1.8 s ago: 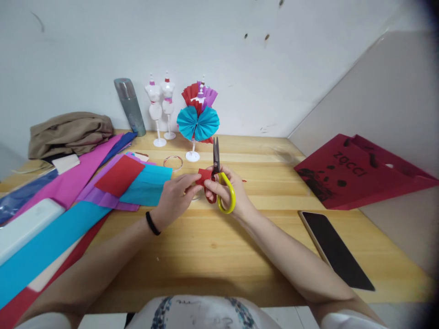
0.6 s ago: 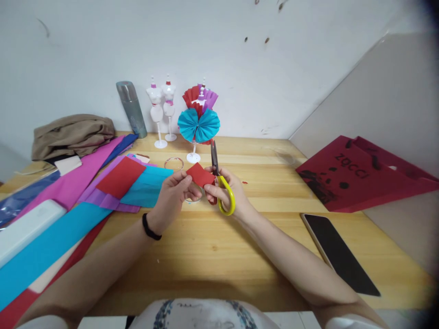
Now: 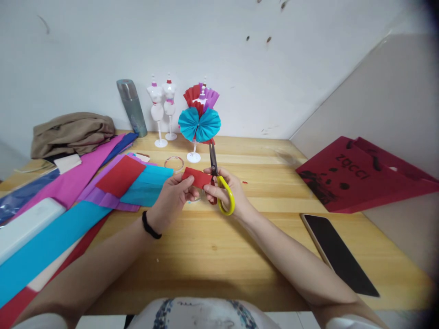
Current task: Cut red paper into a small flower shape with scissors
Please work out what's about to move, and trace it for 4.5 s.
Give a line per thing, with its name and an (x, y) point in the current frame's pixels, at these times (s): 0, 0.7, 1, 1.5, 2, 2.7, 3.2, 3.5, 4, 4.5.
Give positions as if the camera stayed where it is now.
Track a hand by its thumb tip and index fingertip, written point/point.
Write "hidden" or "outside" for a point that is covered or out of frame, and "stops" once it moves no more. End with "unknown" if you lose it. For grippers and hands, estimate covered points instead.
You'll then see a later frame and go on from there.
left hand: (202, 177)/(195, 181) (204, 179)/(197, 184) (200, 174)/(193, 183) (207, 184)/(200, 191) (210, 190)/(203, 194) (207, 185)/(199, 190) (192, 162)/(198, 183) (205, 185)/(198, 188) stops
right hand: (196, 188)/(203, 173) (199, 187)/(206, 173) (201, 185)/(208, 173) (199, 188)/(205, 176) (202, 182)/(208, 171) (200, 186)/(206, 173) (200, 183)/(209, 171) (199, 185)/(207, 172) (204, 179)/(210, 171) (207, 177)/(210, 170)

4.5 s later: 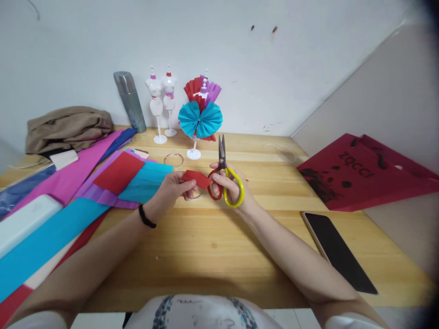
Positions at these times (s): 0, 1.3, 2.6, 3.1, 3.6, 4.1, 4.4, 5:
small red paper piece: (196, 179) (204, 186) (205, 181) (199, 182) (199, 180) (192, 179) (177, 157) (191, 171)
scissors with red and yellow handles: (224, 174) (217, 179) (222, 176) (218, 176) (219, 176) (218, 184) (209, 193) (194, 224)
left hand: (203, 182)/(196, 188) (208, 190)/(198, 192) (204, 187)/(199, 191) (194, 183)/(191, 191) (197, 182)/(194, 188) (196, 181)/(192, 186) (177, 158)/(175, 162) (195, 174)/(188, 179)
right hand: (207, 174)/(210, 167) (198, 185)/(206, 175) (202, 178)/(209, 167) (199, 184)/(208, 169) (201, 183)/(209, 168) (199, 189)/(210, 177) (195, 205)/(197, 191) (197, 220)/(196, 225)

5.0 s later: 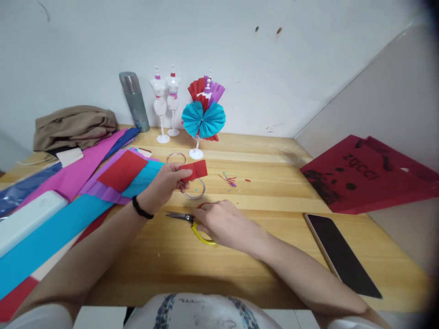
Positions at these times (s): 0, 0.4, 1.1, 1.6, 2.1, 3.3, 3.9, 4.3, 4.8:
small red paper piece: (194, 170) (203, 179) (202, 174) (203, 175) (204, 175) (205, 183) (204, 179) stops
left hand: (198, 173)/(190, 178) (206, 183)/(199, 188) (205, 175)/(202, 175) (204, 181)/(202, 172) (206, 179)/(202, 174) (204, 181)/(204, 180) unknown
right hand: (199, 219)/(198, 223) (207, 187)/(198, 179) (210, 177)/(211, 175) (210, 177)/(210, 174) (210, 176)/(211, 175) (208, 181)/(206, 174) (206, 177)/(205, 178) (206, 176)/(207, 181) (205, 179)/(210, 157)

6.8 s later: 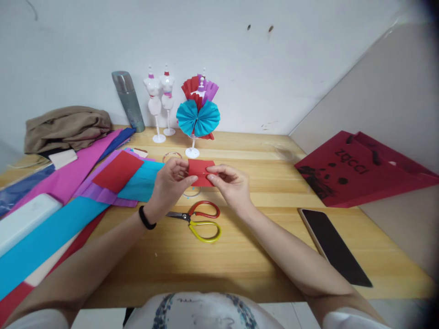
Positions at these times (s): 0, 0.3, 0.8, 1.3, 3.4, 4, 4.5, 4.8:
small red paper piece: (200, 173) (200, 174) (201, 178) (200, 181) (199, 181) (200, 182) stops
left hand: (201, 178)/(192, 168) (200, 181)/(201, 170) (199, 180)/(200, 175) (199, 179)/(201, 177) (204, 176)/(195, 180) (205, 177)/(197, 184) stops
right hand: (203, 175)/(204, 173) (202, 176)/(203, 174) (202, 177)/(202, 174) (201, 177)/(201, 175) (198, 176)/(204, 180) stops

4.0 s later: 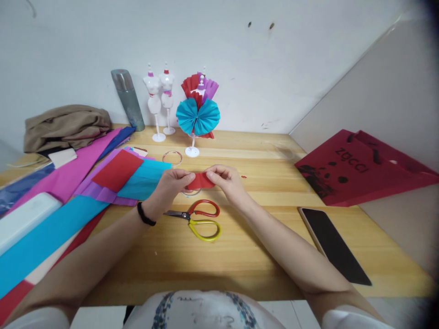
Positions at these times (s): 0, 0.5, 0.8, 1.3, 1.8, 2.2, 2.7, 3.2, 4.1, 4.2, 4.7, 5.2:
small red paper piece: (200, 181) (200, 183) (200, 184) (199, 181) (199, 180) (199, 186) (198, 185) (188, 168) (177, 158) (180, 160) (180, 162) (183, 166)
scissors with red and yellow handles: (195, 218) (195, 218) (195, 218) (195, 218) (195, 218) (195, 218) (195, 218) (194, 220) (209, 177) (204, 182) (198, 186) (199, 186)
left hand: (205, 176)/(197, 182) (204, 178)/(200, 183) (206, 179)/(200, 183) (201, 172)/(192, 183) (200, 173)/(193, 182) (205, 185)/(199, 182) (204, 183)/(199, 183) (194, 168)/(183, 176) (183, 155)/(179, 160) (186, 156)/(181, 163) (187, 158)/(178, 163) (189, 161)/(181, 167)
right hand: (200, 173)/(204, 178) (199, 173)/(206, 181) (197, 175)/(203, 179) (199, 175)/(206, 180) (199, 174)/(207, 179) (194, 182)/(204, 183) (195, 181)/(203, 183) (206, 218)/(197, 215) (206, 183)/(202, 177) (195, 186)/(193, 179) (190, 192)/(184, 181) (187, 192)/(188, 178)

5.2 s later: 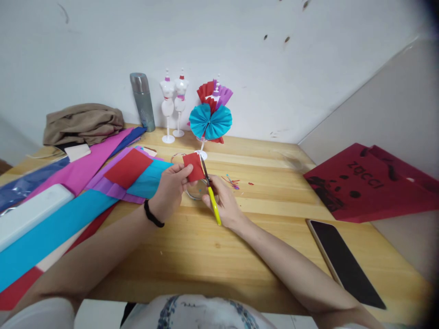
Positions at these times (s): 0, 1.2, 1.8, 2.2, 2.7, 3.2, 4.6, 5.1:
small red paper piece: (193, 167) (197, 170) (196, 170) (197, 169) (197, 170) (194, 168) (201, 170) (214, 178)
scissors with red and yellow handles: (210, 188) (210, 189) (210, 189) (210, 188) (211, 188) (226, 188) (194, 217) (194, 217)
left hand: (201, 163)/(191, 168) (201, 167)/(194, 171) (203, 168)/(195, 171) (203, 167)/(196, 171) (205, 167)/(196, 172) (200, 165)/(191, 169) (210, 169)/(202, 175) (221, 187)/(215, 181)
right hand: (196, 193)/(196, 180) (194, 191)/(199, 179) (198, 188)/(198, 178) (197, 188)/(199, 181) (197, 187)/(202, 186) (226, 170)/(218, 179) (203, 191)/(201, 199) (210, 178)/(220, 185)

